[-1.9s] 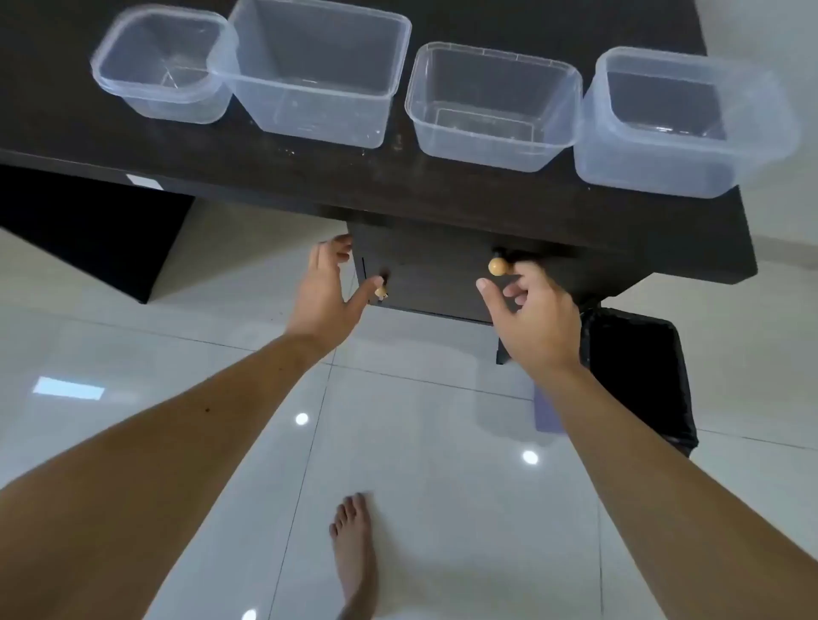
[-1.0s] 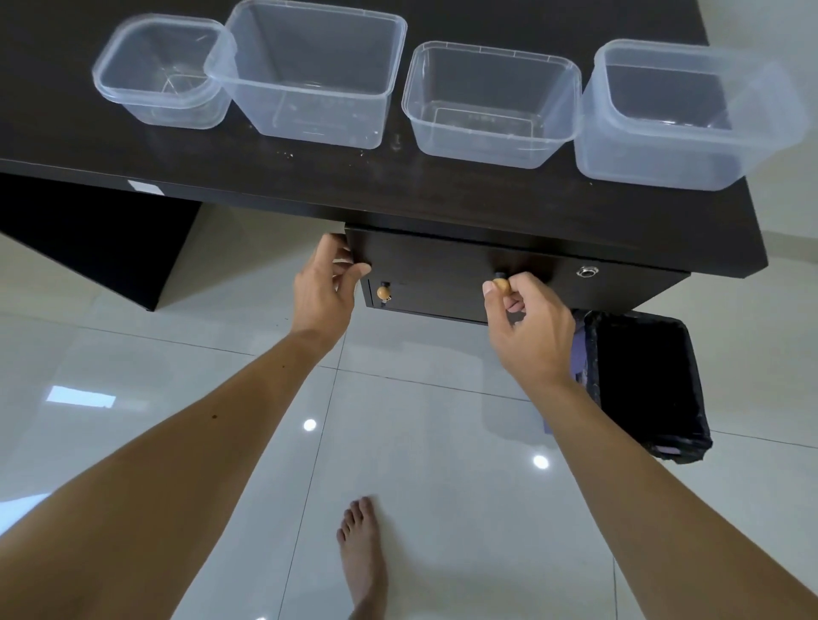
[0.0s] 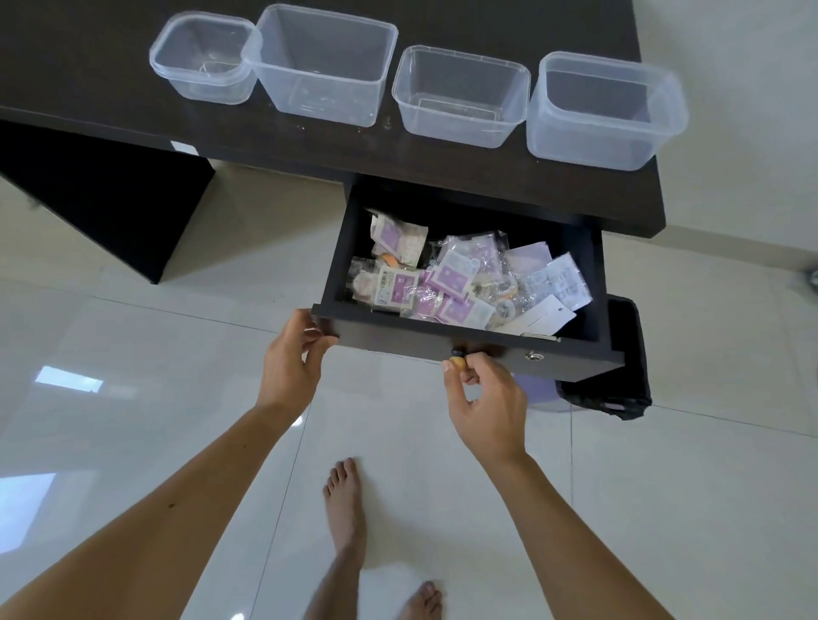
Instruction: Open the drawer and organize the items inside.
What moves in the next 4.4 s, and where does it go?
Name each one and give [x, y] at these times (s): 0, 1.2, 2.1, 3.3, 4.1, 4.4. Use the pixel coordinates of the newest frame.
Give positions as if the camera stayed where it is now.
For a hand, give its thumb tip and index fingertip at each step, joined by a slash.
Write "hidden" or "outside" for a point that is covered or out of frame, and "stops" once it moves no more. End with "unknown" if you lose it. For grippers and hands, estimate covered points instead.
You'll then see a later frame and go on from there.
dark wooden drawer: [467, 291] [470, 274] stops
bunch of plastic wrappers and packaging cards: [454, 281] [454, 281] [440, 254] [438, 260] [416, 261] [412, 261]
left hand: [326, 337]/[324, 324] [398, 235]/[382, 199] [407, 260]/[418, 243] [399, 246]/[414, 241] [396, 250]/[409, 223] [395, 249]/[411, 231]
right hand: [455, 365]/[464, 382] [494, 263]/[515, 248] [531, 233]/[530, 232] [516, 247]/[512, 239] [452, 292]/[461, 274] [450, 292]/[461, 289]

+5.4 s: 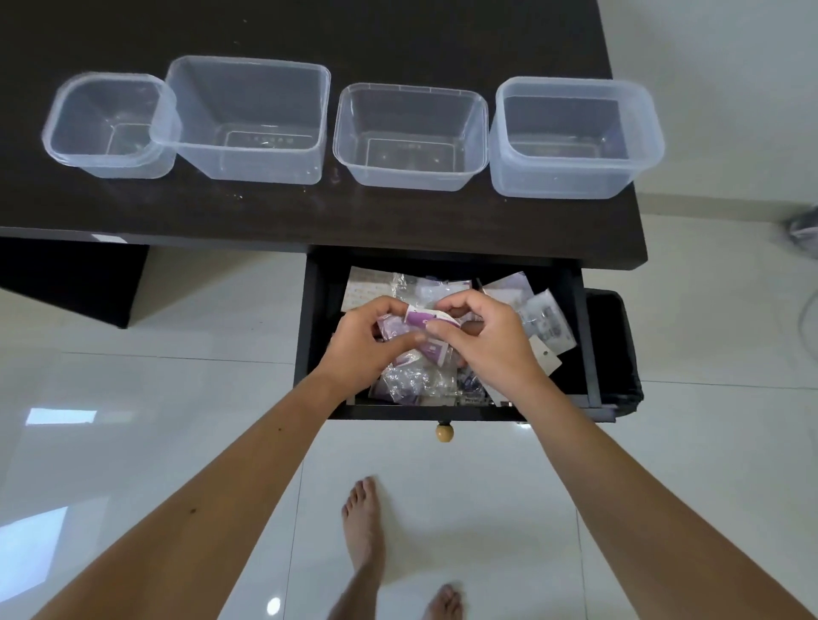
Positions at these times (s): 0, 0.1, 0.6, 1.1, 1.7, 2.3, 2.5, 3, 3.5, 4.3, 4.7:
bunch of plastic wrappers and packaging cards: [415, 343] [422, 340] [424, 326] [420, 322] [423, 337] [404, 331] [406, 329] [418, 338] [393, 351] [427, 335] [431, 350]
left hand: [422, 337]/[413, 320] [422, 339]/[411, 322] [410, 333]/[410, 291] [405, 329]/[408, 304] [400, 300]/[420, 301] [387, 322]/[399, 297] [380, 319]/[403, 307] [420, 314]/[416, 310] [391, 350]/[401, 314] [404, 319]/[413, 309] [425, 349]/[432, 318]
right hand: [431, 321]/[435, 308] [447, 329]/[451, 313] [499, 392]/[491, 351] [509, 384]/[504, 368] [434, 324]/[446, 314] [470, 336]/[481, 332] [486, 322]/[491, 323] [451, 304]/[455, 305] [442, 324]/[461, 289] [483, 324]/[485, 315] [478, 344]/[485, 318]

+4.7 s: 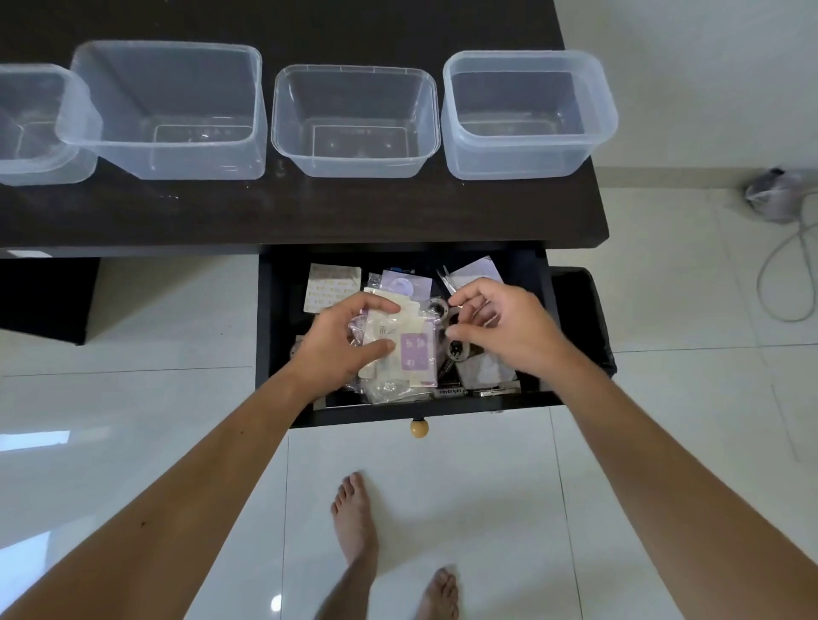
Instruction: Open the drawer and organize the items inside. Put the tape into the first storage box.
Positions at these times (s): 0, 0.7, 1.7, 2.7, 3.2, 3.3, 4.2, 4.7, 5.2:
bunch of plastic wrappers and packaging cards: [399, 345] [375, 346] [362, 309] [617, 295] [677, 292] [661, 302] [578, 323] [633, 328] hidden
left hand: [393, 345]/[397, 312] [366, 334]/[369, 307] [352, 316]/[333, 269] [608, 285]/[585, 267] [669, 286]/[651, 269] [653, 295]/[642, 281] [585, 318]/[558, 302] [632, 292]/[622, 269] [425, 315]/[421, 291]
right hand: [446, 335]/[452, 308] [497, 340]/[501, 327] [358, 324]/[391, 266] [632, 292]/[629, 275] [691, 296]/[684, 286] [675, 305]/[670, 296] [603, 326]/[609, 316] [656, 303]/[667, 284] [499, 319]/[506, 298]

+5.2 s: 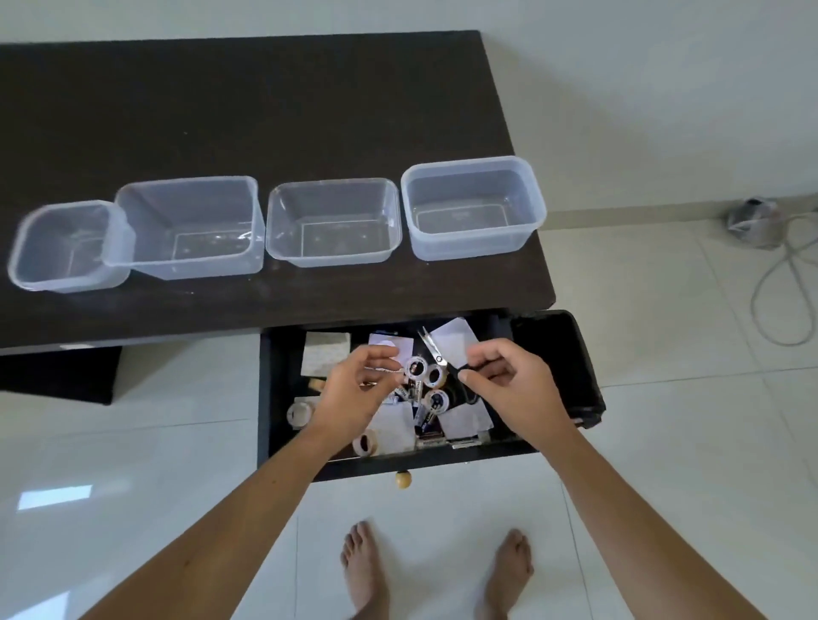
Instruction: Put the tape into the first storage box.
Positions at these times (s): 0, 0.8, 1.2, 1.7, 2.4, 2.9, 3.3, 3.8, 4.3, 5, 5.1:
bunch of small orange tape rolls: [356, 394] [355, 394] [354, 393] [361, 357] [377, 358] [387, 372] [382, 391] [401, 404] [426, 416] [404, 411] [370, 406]
bunch of small clear and tan tape rolls: [423, 371] [419, 368] [438, 381] [443, 373] [444, 378] [448, 386] [446, 388] [447, 374] [465, 370] [456, 380] [438, 380]
left hand: [401, 377]/[397, 356] [357, 413]/[358, 370] [361, 408]/[361, 369] [368, 364]/[381, 347] [395, 366]/[384, 341] [393, 383]/[387, 357] [395, 398]/[393, 376] [421, 416]/[416, 409] [442, 439]/[442, 401] [417, 426]/[414, 397] [383, 416]/[378, 387]
right hand: [465, 378]/[469, 360] [408, 382]/[410, 353] [436, 396]/[424, 378] [441, 381]/[429, 368] [428, 393]/[432, 366] [432, 402]/[428, 377] [434, 408]/[428, 379] [441, 382]/[431, 357] [446, 394]/[439, 371] [434, 400]/[433, 383] [418, 398]/[415, 384]

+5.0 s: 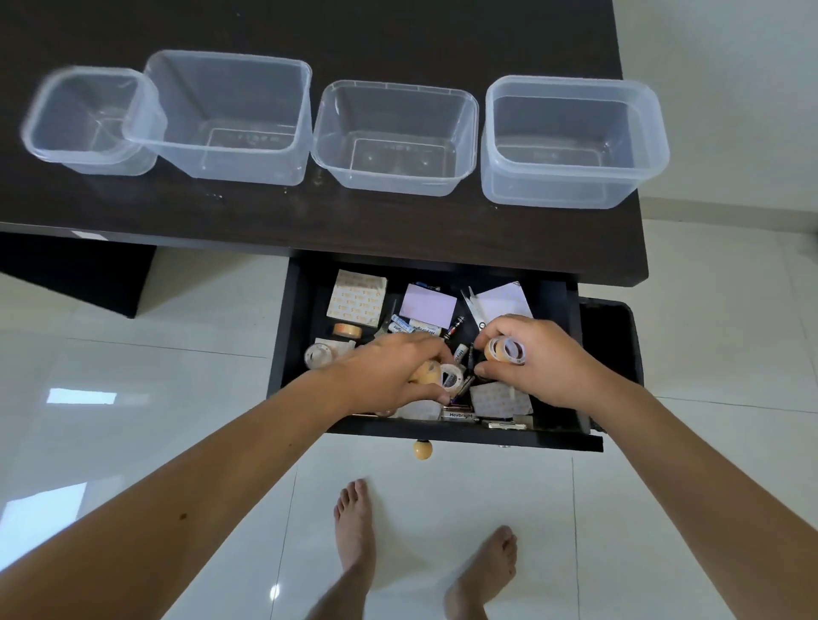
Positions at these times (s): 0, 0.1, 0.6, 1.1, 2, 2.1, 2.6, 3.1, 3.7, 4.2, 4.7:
bunch of small orange tape rolls: [437, 375] [401, 361] [261, 347] [268, 354] [250, 352] [256, 349] [374, 386] [384, 397] [373, 367] [230, 282] [34, 106]
bunch of small clear and tan tape rolls: [505, 350] [485, 347] [388, 331] [380, 333] [339, 356] [344, 350] [443, 337] [459, 350] [447, 349] hidden hidden
left hand: [450, 393]/[451, 361] [414, 375]/[413, 341] [276, 360]/[279, 336] [291, 370]/[289, 346] [274, 368]/[272, 341] [277, 367]/[278, 338] [374, 404]/[384, 383] [376, 393]/[408, 387] [378, 386]/[404, 353] [237, 299]/[247, 254] [40, 111]/[30, 61]
right hand: [475, 369]/[476, 349] [456, 363]/[454, 347] [355, 359]/[353, 339] [350, 350]/[355, 342] [324, 374]/[316, 340] [328, 372]/[319, 341] [424, 360]/[417, 324] [440, 372]/[434, 335] [419, 373]/[418, 336] [312, 300]/[304, 252] [78, 115]/[72, 61]

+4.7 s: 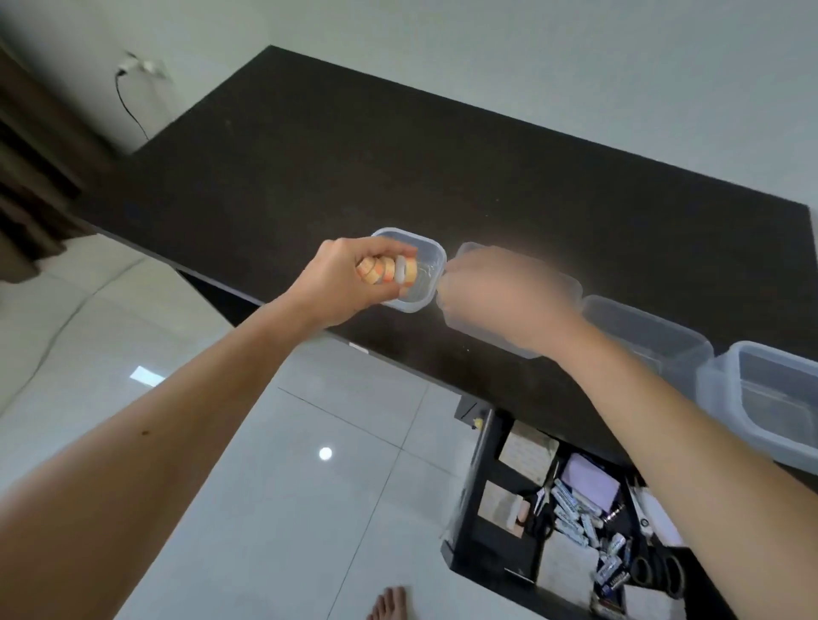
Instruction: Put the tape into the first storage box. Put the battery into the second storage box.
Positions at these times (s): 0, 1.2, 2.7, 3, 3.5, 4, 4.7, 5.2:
handful of silver batteries: [571, 516] [571, 516] [580, 533] [572, 531] [579, 535] [565, 508] stops
handful of dark and silver batteries: [610, 562] [610, 562] [611, 574] [607, 571] [619, 542] [592, 522] [636, 544] [610, 547]
left hand: [405, 286]/[410, 252] [392, 276]/[372, 219] [576, 551]/[586, 525] [582, 547]/[589, 529] [582, 542]/[583, 532] [562, 514]/[579, 498] [562, 512]/[571, 504] [571, 520]/[573, 509]
right hand: [443, 307]/[447, 267] [386, 255]/[385, 220] [616, 603]/[607, 571] [604, 589]/[601, 574] [619, 548]/[608, 536] [583, 527]/[589, 513] [616, 546]/[624, 548] [600, 559]/[597, 545]

